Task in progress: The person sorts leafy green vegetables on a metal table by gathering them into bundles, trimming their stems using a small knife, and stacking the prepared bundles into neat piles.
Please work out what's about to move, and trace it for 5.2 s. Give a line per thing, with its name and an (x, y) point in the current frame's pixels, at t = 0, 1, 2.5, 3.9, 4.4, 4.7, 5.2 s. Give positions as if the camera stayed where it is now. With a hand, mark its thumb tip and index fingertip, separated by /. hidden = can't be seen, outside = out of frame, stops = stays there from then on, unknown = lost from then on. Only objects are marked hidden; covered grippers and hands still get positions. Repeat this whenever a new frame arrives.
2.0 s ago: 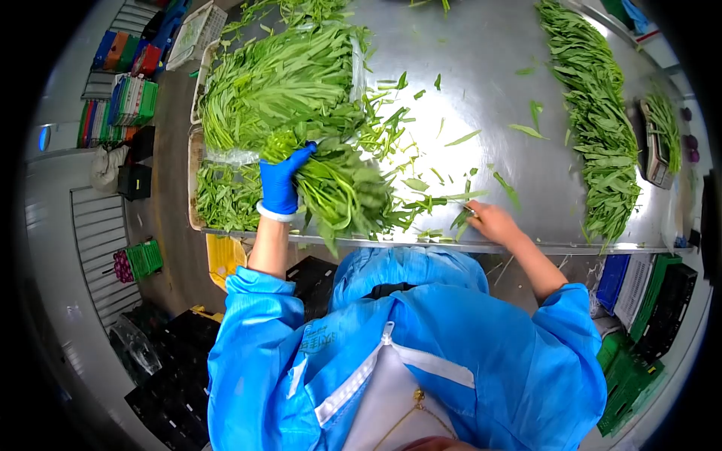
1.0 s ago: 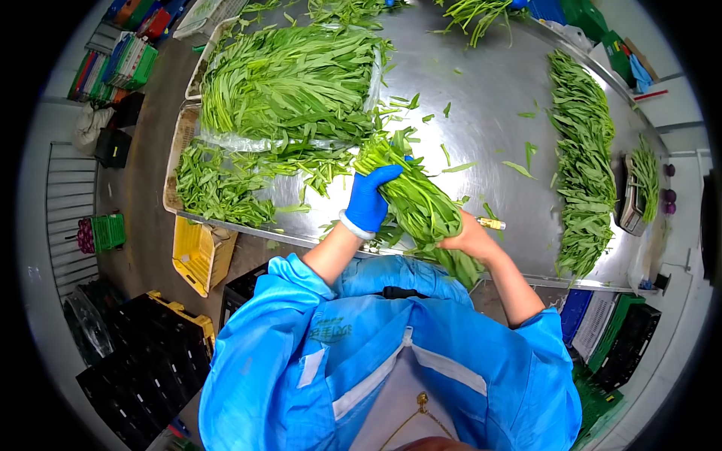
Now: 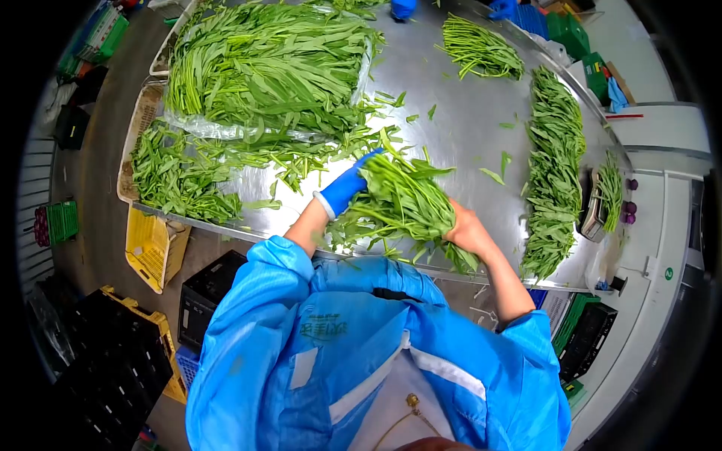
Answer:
bunch of leafy green stems: (412, 203) (419, 203) (415, 214) (440, 214) (436, 202) (451, 204) (444, 209)
left hand: (380, 187)/(384, 159) (372, 183)/(380, 167) (362, 180)/(367, 182) (363, 159)/(374, 155) (418, 191)/(417, 186) (339, 137)/(346, 135) (358, 139)/(364, 137)
right hand: (444, 232)/(442, 200) (463, 238)/(461, 200) (472, 246)/(454, 215) (472, 250)/(469, 216) (463, 232)/(467, 200) (476, 242)/(477, 206) (469, 240)/(474, 214)

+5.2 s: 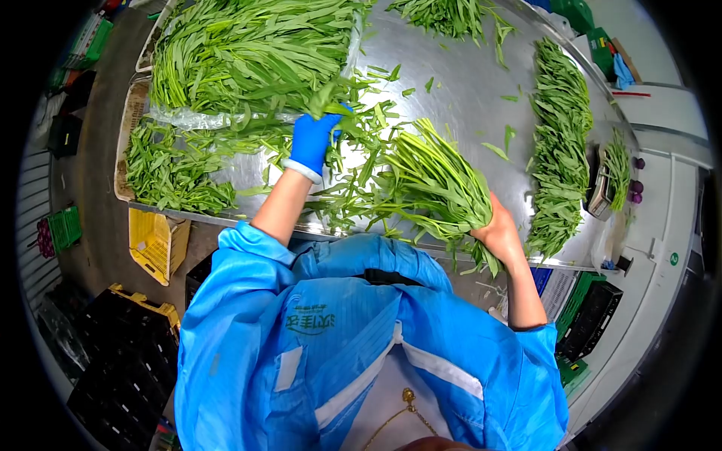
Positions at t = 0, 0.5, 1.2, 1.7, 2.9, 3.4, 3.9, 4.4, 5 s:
bunch of leafy green stems: (443, 189) (426, 192) (435, 197) (438, 193) (445, 204) (451, 209) (446, 208) (448, 210) (448, 216)
left hand: (347, 119)/(354, 116) (354, 120)/(357, 120) (327, 116)/(328, 111) (373, 158)/(375, 154) (392, 158)/(393, 126) (343, 111)/(347, 108) (397, 171)/(402, 165) (346, 145)/(343, 125) (334, 109)/(330, 105)
right hand: (470, 223)/(476, 195) (470, 228)/(470, 193) (465, 232)/(469, 201) (469, 230)/(470, 198) (460, 246)/(459, 216) (467, 258)/(466, 222) (463, 258)/(462, 217) (468, 255)/(462, 223) (466, 267)/(463, 224)

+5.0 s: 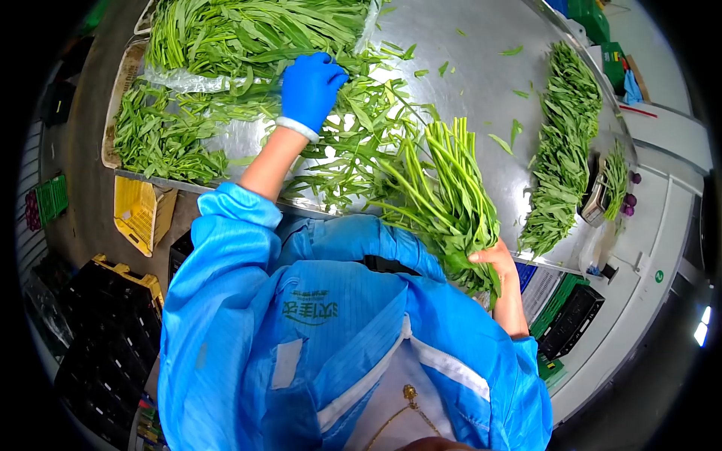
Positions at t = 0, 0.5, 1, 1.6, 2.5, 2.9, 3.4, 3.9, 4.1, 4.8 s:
bunch of leafy green stems: (455, 205) (443, 206) (437, 212) (441, 216) (440, 207) (450, 197) (446, 192) (448, 191) (441, 190) (455, 193)
left hand: (348, 80)/(343, 76) (380, 126)/(385, 124) (390, 174)/(402, 175) (331, 109)/(338, 93) (408, 155)/(417, 148) (347, 77)/(362, 64) (391, 113)/(394, 112) (419, 187)/(424, 176) (396, 172)/(402, 168) (330, 102)/(328, 96)
right hand: (469, 259)/(468, 215) (471, 273)/(463, 220) (467, 281)/(457, 231) (469, 278)/(462, 239) (463, 268)/(453, 229) (466, 256)/(463, 218) (462, 253)/(462, 213) (461, 244)/(460, 205) (457, 241)/(457, 206) (471, 239)/(473, 208)

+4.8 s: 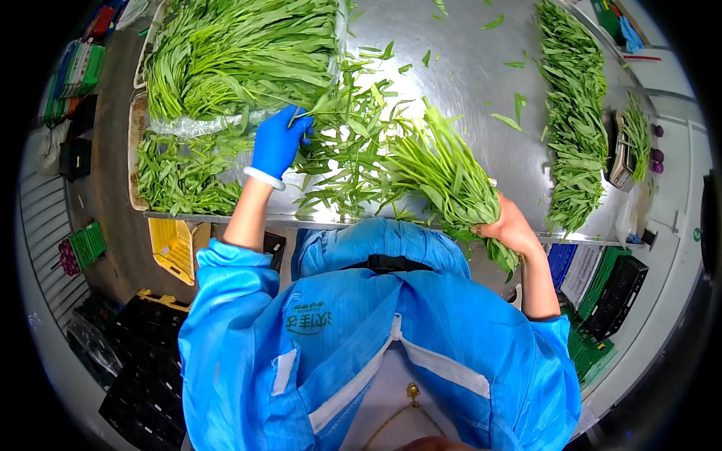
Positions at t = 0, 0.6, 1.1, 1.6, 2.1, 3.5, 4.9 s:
bunch of leafy green stems: (451, 183) (443, 185) (443, 191) (451, 191) (486, 196) (432, 192) (476, 161)
left hand: (309, 122)/(307, 116) (340, 105)/(352, 101) (384, 144)/(381, 146) (387, 153)/(387, 137) (387, 164)/(388, 144) (348, 124)/(369, 130) (424, 162)/(419, 160)
right hand: (476, 228)/(474, 195) (472, 238)/(467, 195) (475, 254)/(471, 194) (478, 244)/(475, 195) (503, 246)/(498, 206) (456, 263)/(454, 210) (492, 203)/(490, 168)

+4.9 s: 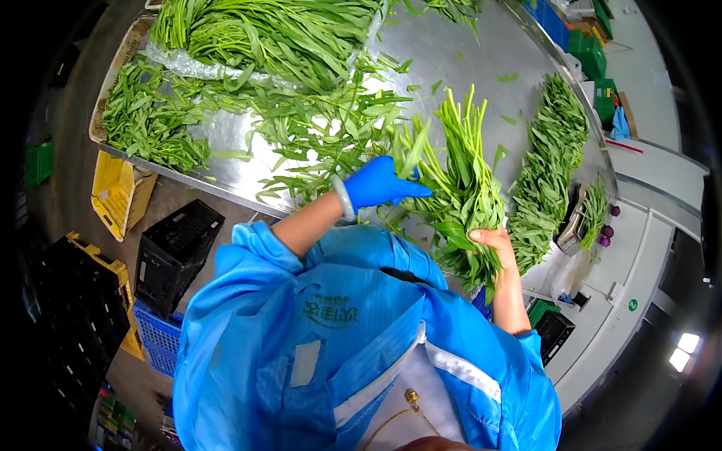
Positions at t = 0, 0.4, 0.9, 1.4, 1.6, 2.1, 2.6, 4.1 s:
bunch of leafy green stems: (465, 194) (474, 201) (466, 187) (468, 205) (439, 206) (412, 227) (483, 198) (465, 223)
left hand: (422, 180)/(414, 176) (325, 102)/(338, 113) (429, 203)/(438, 191) (334, 130)/(337, 123) (350, 148)/(345, 126) (381, 161)/(391, 167) (354, 170)/(350, 149) (405, 157)/(406, 146)
right hand: (472, 235)/(473, 203) (485, 235)/(479, 218) (478, 225)/(472, 208) (473, 258)/(480, 215) (470, 261)/(469, 220) (469, 258)/(449, 225) (502, 242)/(513, 206) (483, 260)/(485, 245)

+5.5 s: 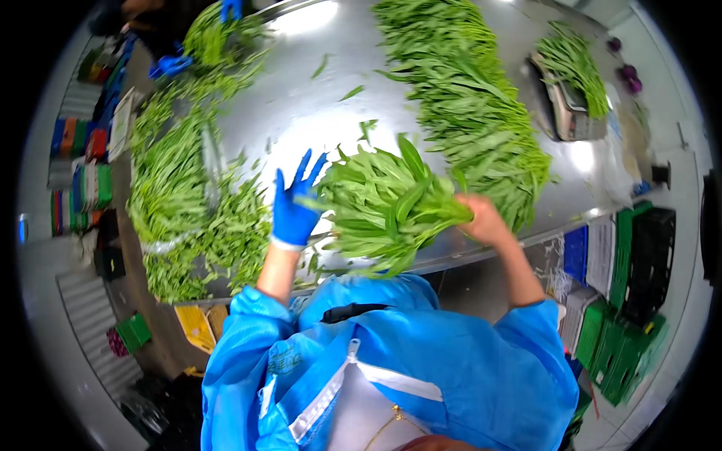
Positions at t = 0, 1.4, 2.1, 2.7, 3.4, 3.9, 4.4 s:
heap of loose leaf trimmings: (240, 231) (225, 240) (171, 282) (159, 273) stops
bunch of leafy green stems: hidden hidden (151, 220) (153, 210) (146, 205) (154, 206) (146, 217)
left hand: (279, 168)/(313, 152) (251, 227)/(242, 208) (151, 256)/(155, 256) (148, 230)/(153, 223) (139, 207)/(140, 200) (141, 210)/(144, 202) (136, 224)/(141, 210)
right hand: (456, 224)/(452, 201) (324, 252)/(312, 242) (172, 232)/(161, 213) (155, 203)/(141, 187) (147, 203)/(134, 188) (141, 187)/(146, 180) (137, 206)/(139, 204)

